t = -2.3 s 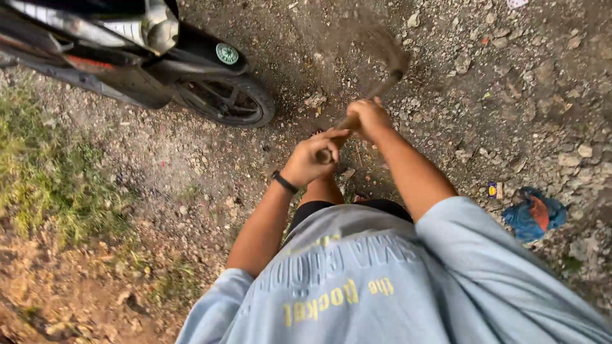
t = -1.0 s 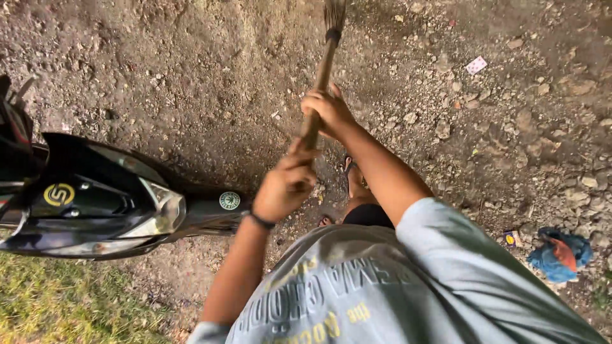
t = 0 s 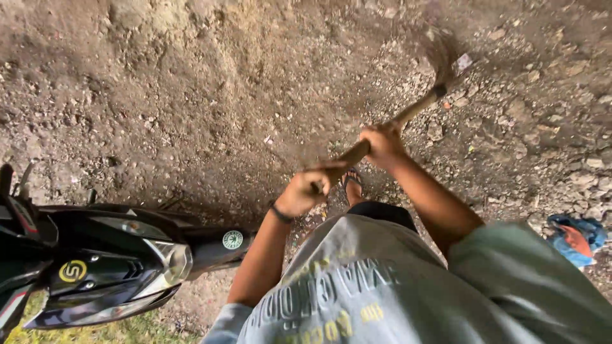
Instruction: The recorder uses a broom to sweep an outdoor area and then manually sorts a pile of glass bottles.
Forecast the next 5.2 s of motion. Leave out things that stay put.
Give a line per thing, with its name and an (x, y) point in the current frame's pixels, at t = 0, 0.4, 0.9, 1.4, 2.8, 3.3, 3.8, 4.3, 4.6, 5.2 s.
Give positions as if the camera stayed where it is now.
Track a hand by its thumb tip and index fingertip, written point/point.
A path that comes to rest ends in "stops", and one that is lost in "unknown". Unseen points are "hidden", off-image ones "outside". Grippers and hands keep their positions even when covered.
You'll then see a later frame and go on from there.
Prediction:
stick broom with bamboo handle: (405, 117) (343, 117) (346, 243) (375, 278) outside outside outside outside outside outside
left hand: (326, 194)/(323, 191) (278, 237)/(272, 243) (268, 343)/outside outside outside outside outside outside outside outside
right hand: (358, 138)/(361, 142) (303, 156)/(305, 157) (310, 243)/(308, 239) (339, 269)/(336, 268) outside/(339, 336) outside outside outside outside outside

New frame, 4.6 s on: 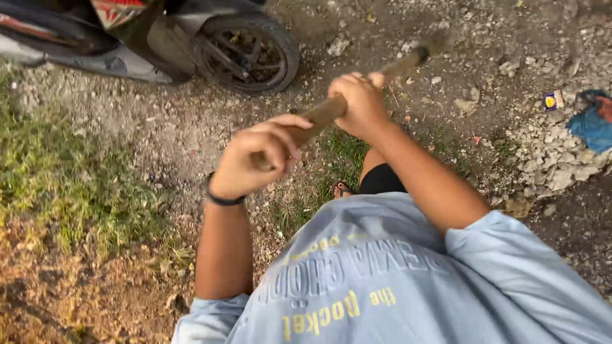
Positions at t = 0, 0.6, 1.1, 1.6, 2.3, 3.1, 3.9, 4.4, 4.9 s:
stick broom with bamboo handle: (385, 75) outside outside outside outside outside outside outside outside
left hand: (298, 170)/(282, 169) (361, 102)/(353, 93) outside outside outside outside outside outside outside
right hand: (333, 107)/(337, 101) (374, 65)/(380, 58) outside outside outside outside outside outside outside

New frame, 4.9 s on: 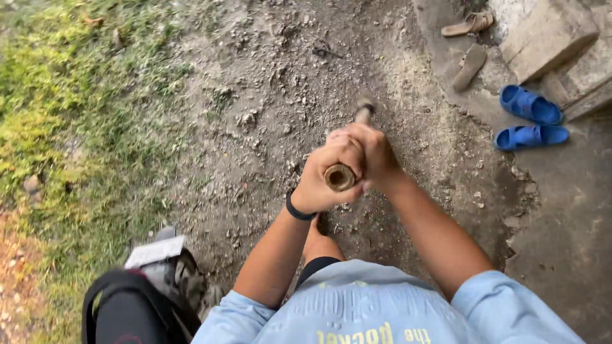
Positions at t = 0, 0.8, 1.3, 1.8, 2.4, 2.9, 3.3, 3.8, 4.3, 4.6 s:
stick broom with bamboo handle: (361, 122) outside outside (362, 43) (381, 85) (378, 96) (354, 214) (363, 266) (396, 294) outside
left hand: (368, 185)/(356, 175) (314, 32)/(314, 14) (289, 24)/(290, 7) (313, 83)/(320, 69) (328, 109)/(334, 101) (315, 148)/(322, 141) (269, 167)/(271, 152) (316, 264)/(325, 266) (311, 270)/(311, 265) (315, 330)/(325, 341)
right hand: (342, 146)/(343, 136) (328, 24)/(333, 29) (311, 20)/(319, 26) (338, 52)/(337, 62) (351, 93)/(356, 98) (350, 110)/(357, 115) (321, 178)/(327, 179) (356, 247)/(356, 257) (373, 252)/(375, 263) (367, 329)/(363, 326)

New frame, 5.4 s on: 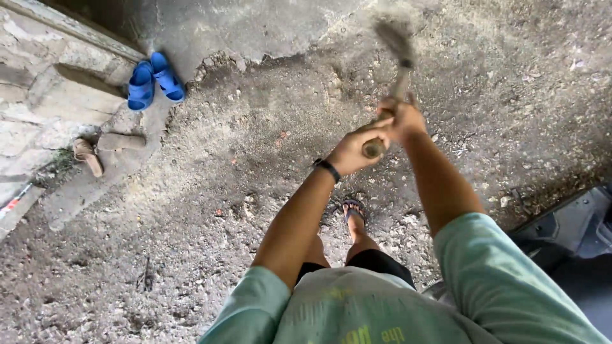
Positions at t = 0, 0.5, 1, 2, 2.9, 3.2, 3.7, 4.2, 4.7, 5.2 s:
stick broom with bamboo handle: (399, 94) (387, 93) (454, 161) (468, 144) (212, 233) (111, 316) outside outside outside outside
left hand: (380, 155)/(383, 145) (369, 178)/(375, 170) (379, 196)/(379, 185) (432, 238)/(436, 228) (221, 301)/(206, 298) outside outside outside outside outside
right hand: (377, 121)/(377, 115) (369, 122)/(370, 113) (402, 161)/(404, 152) (421, 164)/(429, 160) (226, 245)/(225, 238) (134, 321)/(132, 316) outside outside outside outside

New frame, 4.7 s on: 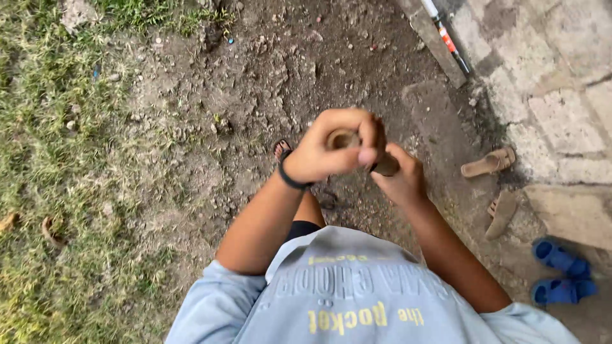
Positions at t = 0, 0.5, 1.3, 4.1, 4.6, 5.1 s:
stick broom with bamboo handle: (385, 164) outside outside outside outside outside
left hand: (372, 163)/(363, 162) outside outside outside outside outside
right hand: (367, 162)/(374, 149) outside outside outside outside outside

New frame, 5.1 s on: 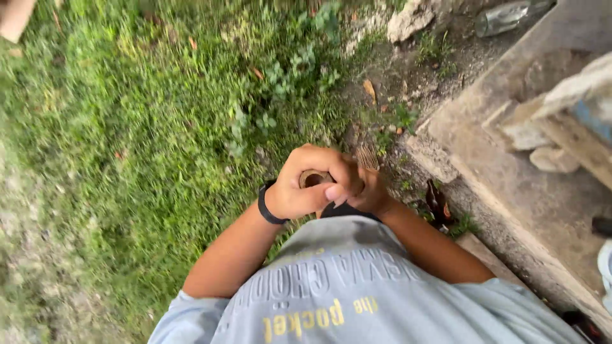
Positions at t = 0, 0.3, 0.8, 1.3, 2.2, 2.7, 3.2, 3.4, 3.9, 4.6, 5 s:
stick broom with bamboo handle: (330, 179) (317, 93) outside outside outside outside outside outside outside outside outside
left hand: (341, 198)/(337, 202) (223, 75)/(258, 36) outside outside outside outside outside outside outside outside outside
right hand: (333, 193)/(342, 177) (304, 132)/(311, 116) outside outside outside outside outside outside outside outside outside

